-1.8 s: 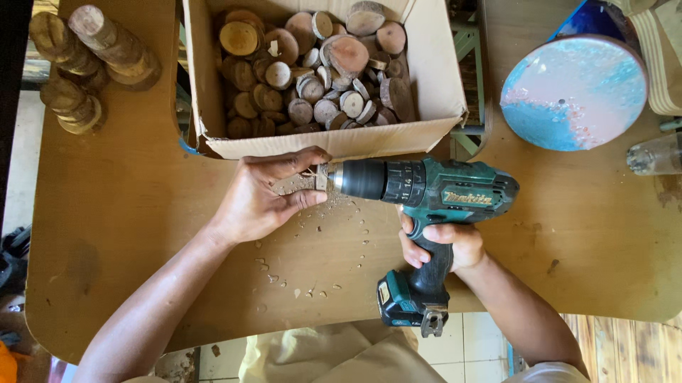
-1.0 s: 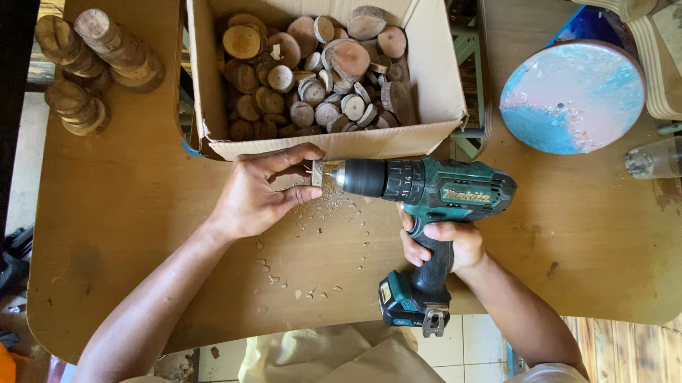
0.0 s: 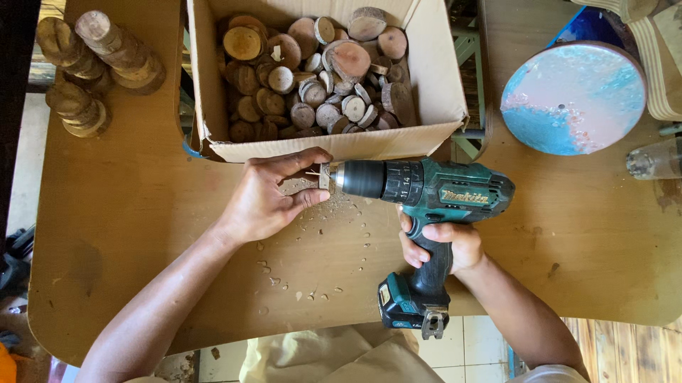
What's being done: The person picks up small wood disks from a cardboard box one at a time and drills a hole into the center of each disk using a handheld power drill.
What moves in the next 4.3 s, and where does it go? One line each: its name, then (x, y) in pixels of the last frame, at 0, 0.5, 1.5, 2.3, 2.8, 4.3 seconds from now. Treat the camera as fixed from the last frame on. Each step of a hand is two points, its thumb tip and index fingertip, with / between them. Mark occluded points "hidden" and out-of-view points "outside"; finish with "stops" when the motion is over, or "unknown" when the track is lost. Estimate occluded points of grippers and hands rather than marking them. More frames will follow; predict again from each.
teal Makita cordless drill: (435, 202) (441, 200) (430, 193) (413, 191) (405, 192) (406, 194)
pale wood disk: (324, 177) (311, 168) (269, 138) (261, 133) (170, 137) (53, 86)
left hand: (330, 191)/(329, 154) (314, 187)/(316, 146) (243, 136)/(274, 119) (238, 126)/(260, 117) (184, 155)/(172, 118) (78, 100)/(37, 73)
right hand: (430, 231)/(405, 225) (435, 231)/(411, 225) (430, 224)/(397, 215) (415, 215)/(384, 213) (409, 220)/(383, 222) (408, 220)/(384, 224)

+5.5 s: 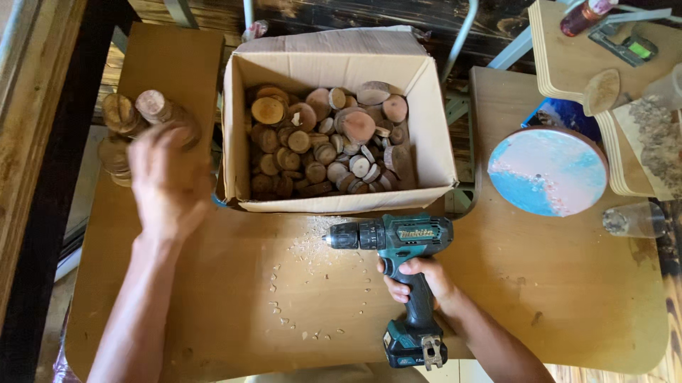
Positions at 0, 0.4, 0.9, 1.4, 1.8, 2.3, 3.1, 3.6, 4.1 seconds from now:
teal Makita cordless drill: (403, 245) (404, 245) (404, 244) (405, 245) (405, 245) (419, 248) (438, 257) stops
small whitish wood disk: (299, 141) (299, 141) (307, 137) (317, 188) (309, 215) (310, 227) (327, 221) stops
left hand: (199, 165)/(184, 130) (296, 160)/(312, 118) (305, 153)/(313, 121) (306, 210)/(326, 174) (298, 223)/(322, 191) (307, 248)/(326, 207) (319, 236)/(335, 210) stops
right hand: (404, 271)/(380, 272) (405, 271)/(380, 272) (405, 271)/(381, 272) (405, 270)/(380, 267) (404, 269)/(380, 265) (418, 275)/(395, 263) (434, 288)/(409, 272) stops

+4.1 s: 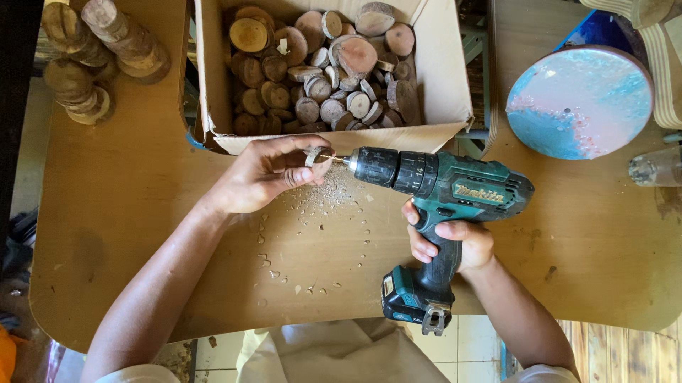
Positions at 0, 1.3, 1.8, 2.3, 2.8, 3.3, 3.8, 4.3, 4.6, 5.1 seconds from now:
teal Makita cordless drill: (445, 199) (442, 176) (440, 172) (441, 170) (440, 169) (438, 169) (435, 168) (433, 168) (427, 172) (431, 174)
left hand: (311, 178)/(328, 149) (316, 178)/(317, 140) (313, 176)/(314, 138) (315, 174)/(315, 137) (314, 172)/(314, 136) (316, 174)/(316, 136) (318, 173)/(315, 137) (319, 173)/(316, 137) (326, 177)/(326, 143) (328, 180)/(325, 143)
right hand: (441, 232)/(414, 215) (444, 209)/(408, 205) (442, 202)/(406, 194) (443, 197)/(414, 196) (441, 197)/(414, 197) (439, 198)/(413, 197) (438, 196)/(412, 195) (436, 195)/(410, 195) (432, 197)/(405, 198) (434, 202)/(407, 201)

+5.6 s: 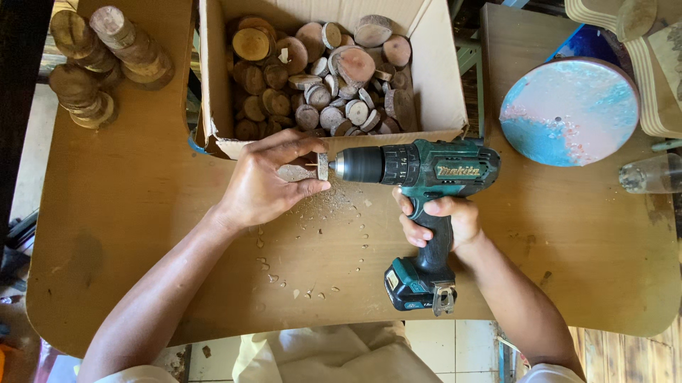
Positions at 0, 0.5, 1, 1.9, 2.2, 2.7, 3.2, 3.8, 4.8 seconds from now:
teal Makita cordless drill: (429, 181) (430, 182) (442, 181) (449, 191) (449, 191) (451, 193) (452, 192) (449, 191) (445, 192)
small whitish wood disk: (323, 167) (319, 165) (302, 154) (310, 154) (329, 158) (328, 161) (325, 163) stops
left hand: (326, 184)/(325, 148) (322, 182)/(321, 149) (305, 174)/(307, 137) (314, 168)/(313, 147) (313, 169)/(331, 151) (314, 179)/(323, 153) (319, 187)/(326, 148) stops
right hand: (432, 207)/(406, 208) (434, 206)/(407, 207) (447, 207)/(413, 203) (455, 217)/(415, 206) (456, 217)/(415, 209) (458, 221)/(416, 212) (459, 217)/(416, 211) (453, 217)/(423, 215) (448, 215)/(421, 217)

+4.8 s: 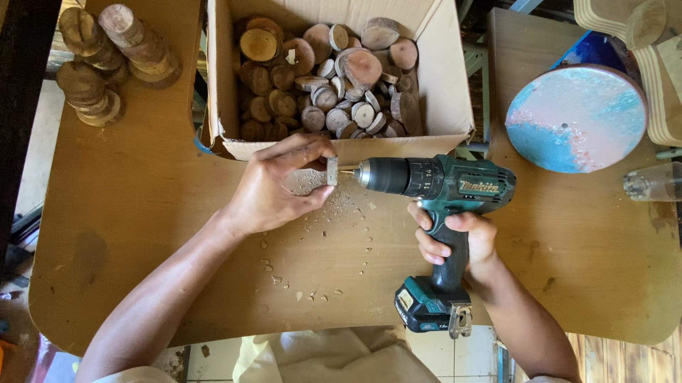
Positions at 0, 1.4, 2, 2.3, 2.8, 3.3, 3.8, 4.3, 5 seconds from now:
teal Makita cordless drill: (452, 198) (420, 199) (421, 200) (420, 201) (418, 200) (417, 200) (417, 204) (417, 204) (428, 198)
small whitish wood disk: (331, 171) (144, 84) (55, 63) (70, 73) stops
tan and brown wood disk: (311, 83) (311, 83) (311, 83) (311, 83) (311, 83) (311, 83) (320, 71) (331, 57) (311, 129)
left hand: (330, 187)/(336, 152) (168, 103)/(138, 60) (75, 72)/(41, 46) (87, 82)/(49, 54) (101, 88)/(44, 56) (224, 65)/(206, 29) (311, 99)/(324, 80) (332, 53)/(333, 51) (311, 136)/(314, 113)
right hand: (455, 221)/(427, 222) (427, 225)/(400, 233) (429, 223)/(403, 232) (427, 223)/(403, 232) (427, 224)/(402, 234) (425, 224)/(397, 234) (425, 226)/(393, 235) (423, 228)/(393, 236) (433, 219)/(399, 223)

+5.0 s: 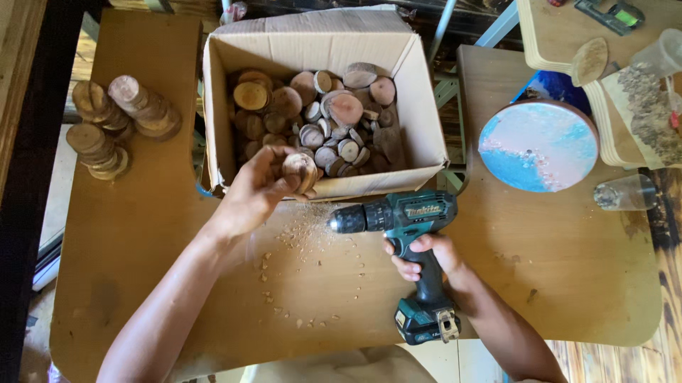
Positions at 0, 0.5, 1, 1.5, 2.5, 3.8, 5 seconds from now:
teal Makita cordless drill: (410, 223) (425, 218) (435, 221) (437, 226) (438, 230) (434, 234) (434, 238)
tan and brown wood disk: (299, 171) (302, 193) (322, 210) (326, 215) (321, 216) stops
left hand: (300, 179)/(301, 156) (287, 192)/(307, 173) (314, 216)/(329, 192) (321, 226)/(334, 200) (329, 235)/(328, 196) (316, 236)/(328, 200) (306, 224)/(321, 193)
right hand: (416, 243)/(387, 247) (431, 247)/(401, 240) (441, 251)/(411, 240) (441, 257)/(412, 244) (444, 262)/(411, 250) (439, 264)/(406, 253) (434, 272)/(407, 261)

